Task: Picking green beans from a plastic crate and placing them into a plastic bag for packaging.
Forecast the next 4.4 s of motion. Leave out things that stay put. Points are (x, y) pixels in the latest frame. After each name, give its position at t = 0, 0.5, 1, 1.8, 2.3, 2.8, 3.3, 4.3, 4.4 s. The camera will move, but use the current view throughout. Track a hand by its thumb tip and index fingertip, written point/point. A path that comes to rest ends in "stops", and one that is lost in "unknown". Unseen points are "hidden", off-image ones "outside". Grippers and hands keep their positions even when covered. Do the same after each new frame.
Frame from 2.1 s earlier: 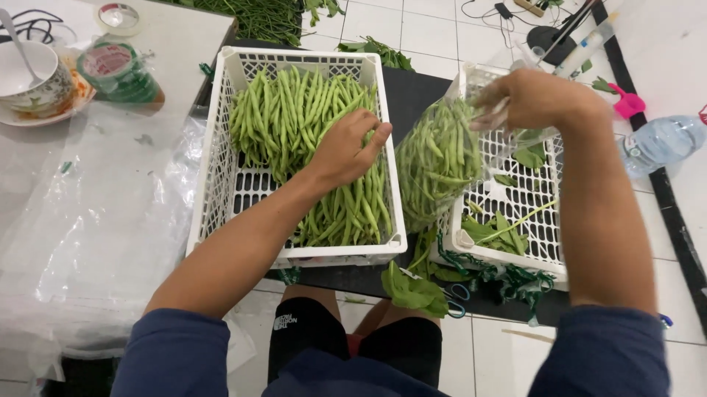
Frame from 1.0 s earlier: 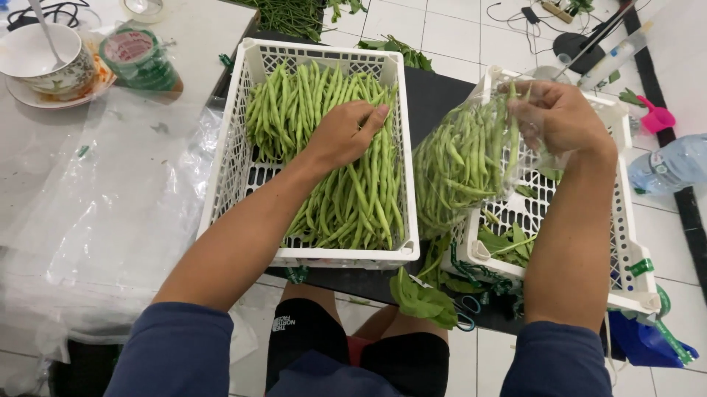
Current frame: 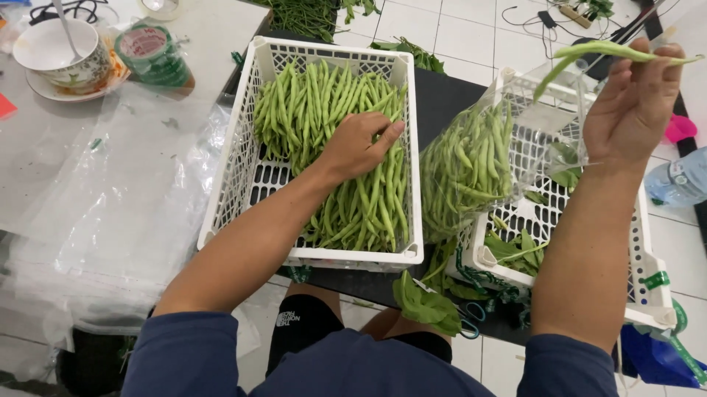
small bunch of green beans: (605, 50) (569, 53) (493, 128) (443, 129) (405, 94) (394, 123) hidden hidden hidden
small bunch of green beans: hidden hidden hidden hidden hidden hidden hidden (546, 110) (559, 101)
left hand: (401, 127)/(385, 148) (400, 121)/(388, 137) (409, 142)/(423, 105) (423, 150)/(432, 149) (397, 116)/(417, 102) (397, 145)/(401, 131) (351, 164)/(350, 139) (299, 213)/(297, 182) (297, 214)/(297, 183)
right hand: (660, 65)/(664, 54) (606, 71)/(616, 63) (538, 126)/(549, 123) (474, 124)/(471, 100) (490, 138)/(501, 122) (483, 131)/(499, 125) (487, 127)/(493, 121) (549, 82)/(557, 77) (576, 70)/(585, 62)

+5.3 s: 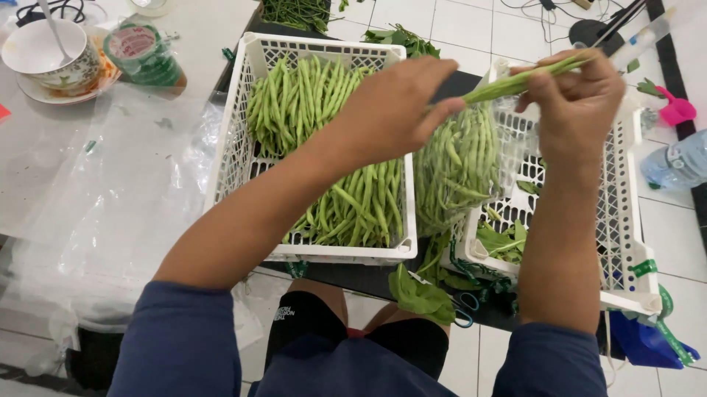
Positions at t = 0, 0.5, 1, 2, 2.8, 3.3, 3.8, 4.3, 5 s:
small bunch of green beans: (517, 83) (441, 80) (379, 95) (366, 88) (373, 87) (371, 86) (367, 83) (292, 169) hidden
small bunch of green beans: hidden hidden hidden (489, 119) (506, 95) (493, 101) (482, 104) (481, 111) (487, 111)
left hand: (463, 108)/(458, 71) (440, 100)/(445, 98) (385, 111)/(384, 112) (374, 109)/(374, 99) (364, 103)/(373, 106) (369, 108)/(382, 96) (365, 107)/(373, 91) (302, 146)/(302, 152) (298, 185)/(281, 187)
right hand: (529, 68)/(541, 66) (555, 66)/(539, 91) (471, 131)/(487, 131) (485, 124)/(482, 130) (500, 94)/(504, 84) (486, 99)/(485, 91) (468, 106)/(471, 98) (464, 111)/(472, 99) (471, 113)/(482, 106)

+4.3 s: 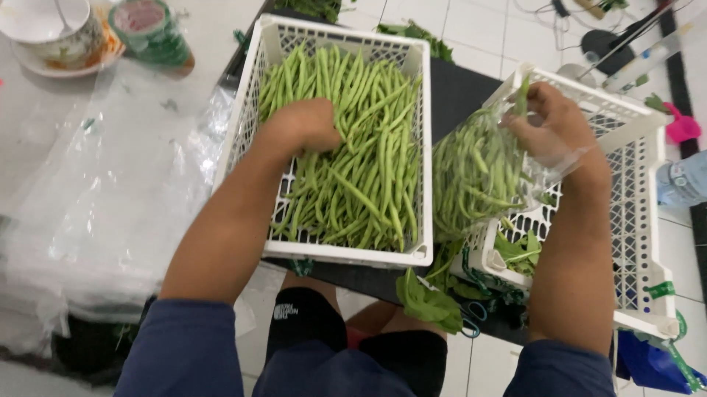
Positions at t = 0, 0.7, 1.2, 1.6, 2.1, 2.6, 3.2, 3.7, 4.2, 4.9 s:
small bunch of green beans: (519, 119) (527, 119) (583, 93) outside (472, 128) (388, 92) (289, 168) hidden hidden hidden
left hand: (323, 143)/(322, 148) (313, 183)/(294, 183) (317, 160)/(306, 169) (374, 84)/(369, 94) (436, 144)/(445, 123) (372, 115)/(367, 124) (309, 155)/(294, 161) (323, 171)/(312, 165) (331, 151)/(319, 147) (325, 153)/(313, 153)
right hand: (501, 117)/(509, 106) (509, 120)/(520, 113) (594, 73)/(601, 72) outside (467, 127)/(476, 117) (637, 71)/(616, 98) (503, 127)/(502, 107) (483, 132)/(496, 123) (481, 136)/(496, 123) (486, 138)/(498, 117)

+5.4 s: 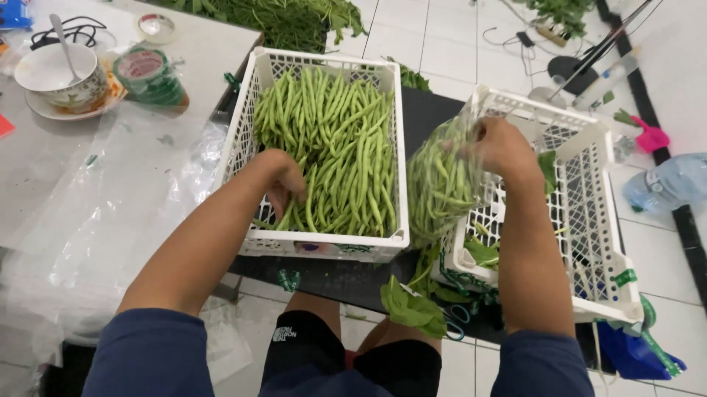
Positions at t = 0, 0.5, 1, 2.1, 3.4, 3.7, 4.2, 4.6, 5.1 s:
small bunch of green beans: hidden (479, 145) (481, 133) (579, 69) (357, 84) (314, 71) hidden hidden hidden
left hand: (303, 207)/(289, 208) (330, 157)/(307, 168) (341, 137)/(322, 160) (349, 127)/(335, 147) (357, 106)/(356, 96) (320, 99)/(305, 64) (307, 186)/(290, 189) (310, 197)/(291, 198) (343, 128)/(337, 135)
right hand: (441, 153)/(468, 151) (452, 133)/(471, 149) (471, 122)/(473, 132) (635, 66)/(621, 63) (467, 145)/(464, 149) (445, 153)/(451, 148) (455, 163)/(456, 152) (446, 153)/(451, 151) (433, 166)/(446, 153)

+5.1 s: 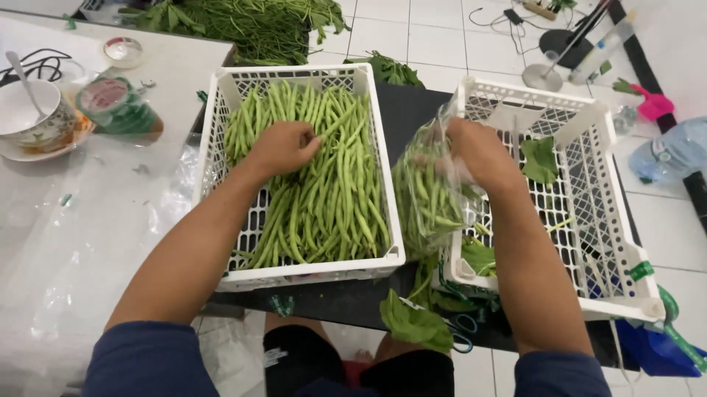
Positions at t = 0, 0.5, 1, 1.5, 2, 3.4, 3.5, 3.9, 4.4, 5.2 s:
small bunch of green beans: hidden hidden hidden (462, 166) (466, 164) (444, 160) (446, 159) (465, 141) (566, 56) (402, 140)
left hand: (317, 141)/(312, 149) (330, 148)/(321, 161) (332, 152)/(321, 165) (333, 137)/(325, 150) (348, 147)/(344, 152) (304, 134)/(283, 141) (305, 124)/(288, 131) (314, 117)/(304, 127) (344, 121)/(337, 124) (386, 163)/(384, 119)
right hand: (417, 173)/(429, 157) (420, 146)/(424, 141) (436, 162)/(424, 147) (461, 186)/(453, 159) (471, 164)/(467, 150) (439, 163)/(441, 149) (440, 160)/(440, 141) (460, 134)/(468, 114) (607, 54)/(613, 45) (408, 147)/(415, 128)

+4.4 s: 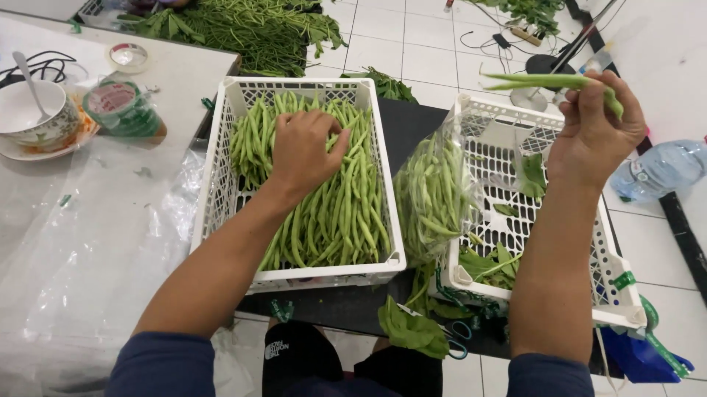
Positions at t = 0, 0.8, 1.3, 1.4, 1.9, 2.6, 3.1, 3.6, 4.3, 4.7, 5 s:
small bunch of green beans: (558, 82) (408, 152) (376, 148) (371, 143) (363, 134) (358, 143) (338, 150) hidden hidden hidden hidden
left hand: (352, 132)/(345, 135) (392, 173)/(391, 132) (376, 164)/(386, 151) (372, 159)/(380, 158) (360, 141)/(365, 152) (369, 149)/(368, 148) (343, 150)/(346, 132) (303, 182)/(300, 185) (280, 202)/(285, 177) (291, 206)/(281, 213) (293, 199)/(285, 196)
right hand: (594, 83)/(600, 74) (414, 159)/(421, 141) (519, 110)/(499, 134) (496, 118)/(475, 157) (416, 169)/(427, 158) (415, 162)/(428, 150) (416, 159)/(428, 149) (417, 160)/(429, 151) (424, 161)/(436, 142) (420, 169)/(442, 152) (426, 156)/(435, 149)

